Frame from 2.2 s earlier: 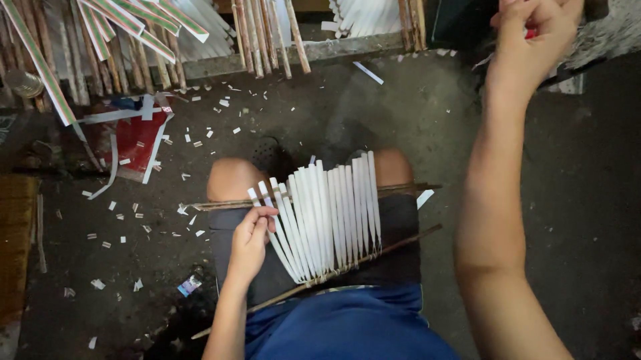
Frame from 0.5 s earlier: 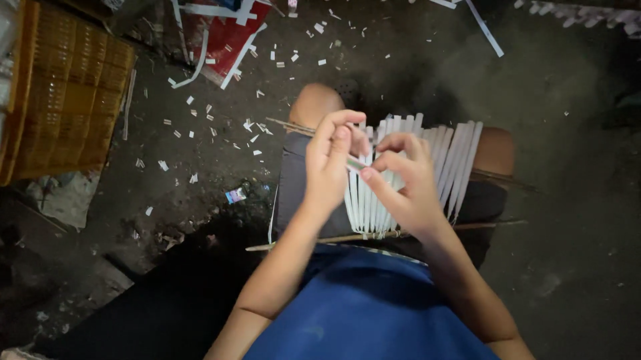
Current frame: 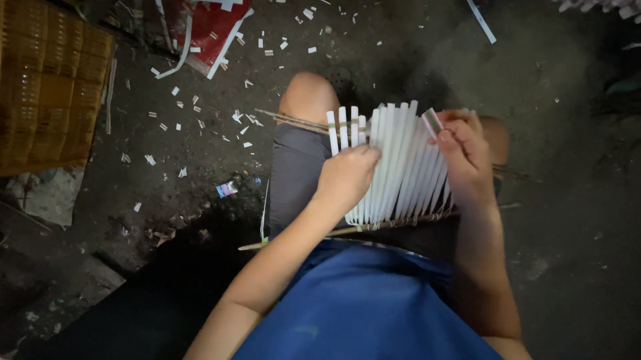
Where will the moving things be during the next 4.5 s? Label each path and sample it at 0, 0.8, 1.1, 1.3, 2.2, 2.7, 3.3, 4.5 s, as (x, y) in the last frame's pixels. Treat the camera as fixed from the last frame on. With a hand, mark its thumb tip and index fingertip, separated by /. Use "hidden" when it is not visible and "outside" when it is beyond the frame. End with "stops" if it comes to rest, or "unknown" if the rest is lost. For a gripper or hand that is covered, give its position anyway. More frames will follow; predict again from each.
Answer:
row of white candles tied to a wooden stick: (401, 170) (397, 180) (398, 193) (402, 191) (395, 195) (398, 197) (403, 176) (399, 190)
small striped paper label: (433, 123) (426, 243) (424, 279) (475, 157) (370, 160) hidden hidden hidden
small striped paper label: hidden hidden hidden hidden hidden hidden (332, 169) (397, 139)
left hand: (376, 161)/(379, 160) (372, 170)/(369, 134) (368, 191)/(360, 160) (380, 171)/(368, 153) (382, 176)/(376, 156) (368, 165)/(375, 152) (315, 142)/(327, 125) (391, 166)/(386, 138)
right hand: (437, 134)/(431, 144) (416, 270)/(414, 259) (442, 277)/(435, 277) (445, 188)/(454, 185) (377, 159)/(387, 155) (341, 187)/(373, 93) (340, 177)/(341, 122) (399, 142)/(402, 134)

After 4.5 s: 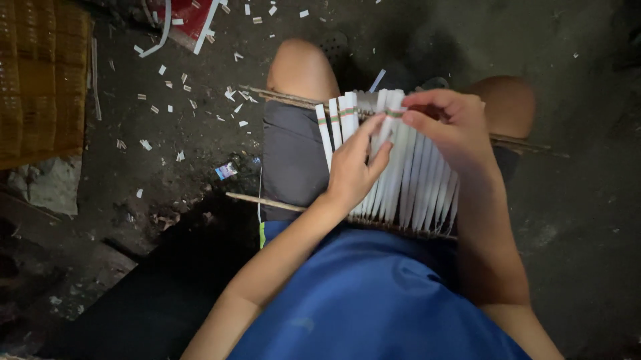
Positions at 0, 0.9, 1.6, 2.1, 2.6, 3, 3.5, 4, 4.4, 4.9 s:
small striped paper label: hidden hidden hidden hidden hidden (360, 127) (362, 125) (436, 98) (415, 109) (400, 121)
left hand: (390, 143)/(383, 112) (377, 139)/(394, 118) (334, 135)/(333, 124) (337, 132)/(337, 123) (345, 129)/(345, 121) (358, 75)/(368, 43) (344, 84)/(379, 84) (371, 144)/(376, 129) (396, 143)/(393, 101) (409, 132)/(395, 111)
right hand: (398, 116)/(402, 107) (372, 140)/(384, 93) unknown

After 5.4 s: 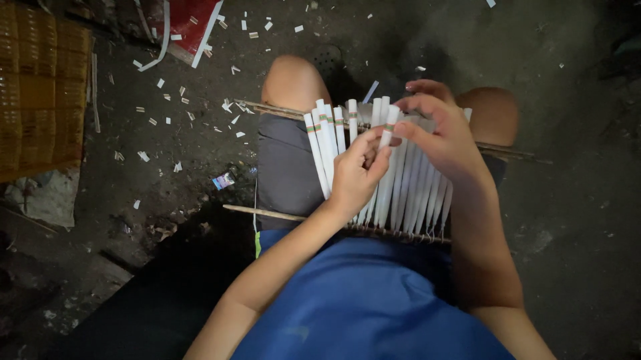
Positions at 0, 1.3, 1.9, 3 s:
small striped paper label: hidden (321, 151) (341, 141) (416, 113)
left hand: (394, 147)/(391, 129) (316, 111)/(318, 89) (308, 113)/(342, 107) (365, 159)/(368, 132)
right hand: (393, 127)/(399, 116) (346, 148)/(356, 85) (350, 147)/(354, 112) (431, 117)/(426, 120)

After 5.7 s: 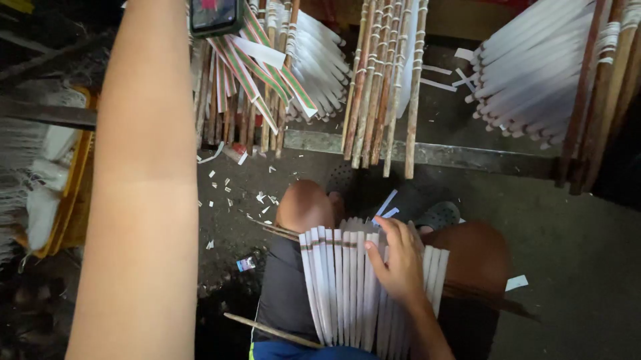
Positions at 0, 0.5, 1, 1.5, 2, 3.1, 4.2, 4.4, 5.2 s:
row of white candles tied to a wooden stick: (366, 290) (365, 288) (362, 306) (366, 324) (364, 299) (368, 340) (364, 333) (371, 325) (369, 341)
small striped paper label: hidden hidden hidden hidden hidden hidden (401, 294) (405, 294) (378, 301)
right hand: (370, 242)/(376, 218) (370, 241)/(376, 217) (377, 250)/(385, 225) outside outside outside (408, 310)/(404, 317) (412, 307)/(408, 306) (373, 305)/(381, 295)

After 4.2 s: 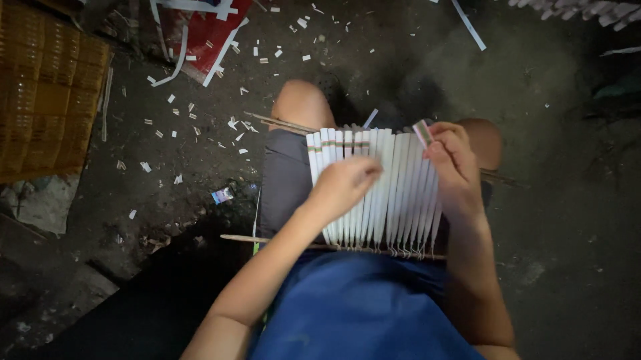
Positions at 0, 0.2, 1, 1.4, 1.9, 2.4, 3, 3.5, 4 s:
small striped paper label: (423, 134) (423, 138) (394, 153) (377, 162) hidden hidden hidden hidden hidden
small striped paper label: hidden hidden hidden hidden hidden hidden (403, 144) (423, 147) (405, 151)
left hand: (375, 173)/(378, 169) (371, 175)/(375, 172) (388, 175)/(390, 154) (389, 176)/(383, 160) (377, 170)/(391, 159) (337, 125)/(351, 102) (380, 159)/(384, 147) (385, 186)/(388, 133) (396, 170)/(400, 154)
right hand: (431, 146)/(424, 158) (432, 147)/(425, 152) (391, 154)/(398, 147) (388, 166)/(398, 164) (375, 171)/(389, 150) (360, 172)/(376, 108) (406, 151)/(405, 151) (432, 152)/(438, 143) (398, 149)/(405, 145)

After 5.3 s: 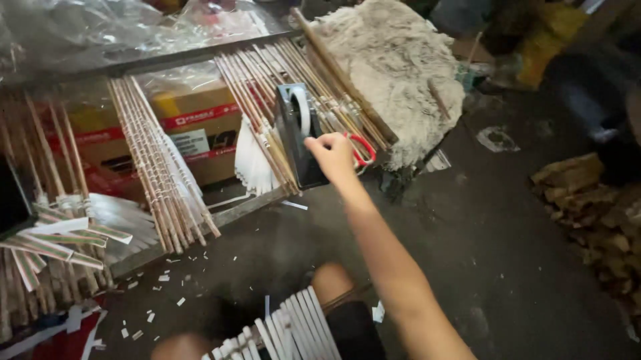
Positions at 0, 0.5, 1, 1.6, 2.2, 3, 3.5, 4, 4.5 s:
row of white candles tied to a wooden stick: (285, 330) outside outside outside outside outside outside outside outside
small striped paper label: hidden hidden hidden hidden outside (289, 323) (281, 336) (271, 357) hidden
right hand: (309, 139)/(324, 156) (325, 158)/(334, 173) (309, 128)/(313, 107) (275, 306)/(267, 306) outside (294, 323)/(299, 314) (280, 338)/(283, 329) (274, 353)/(282, 344) outside/(241, 311)

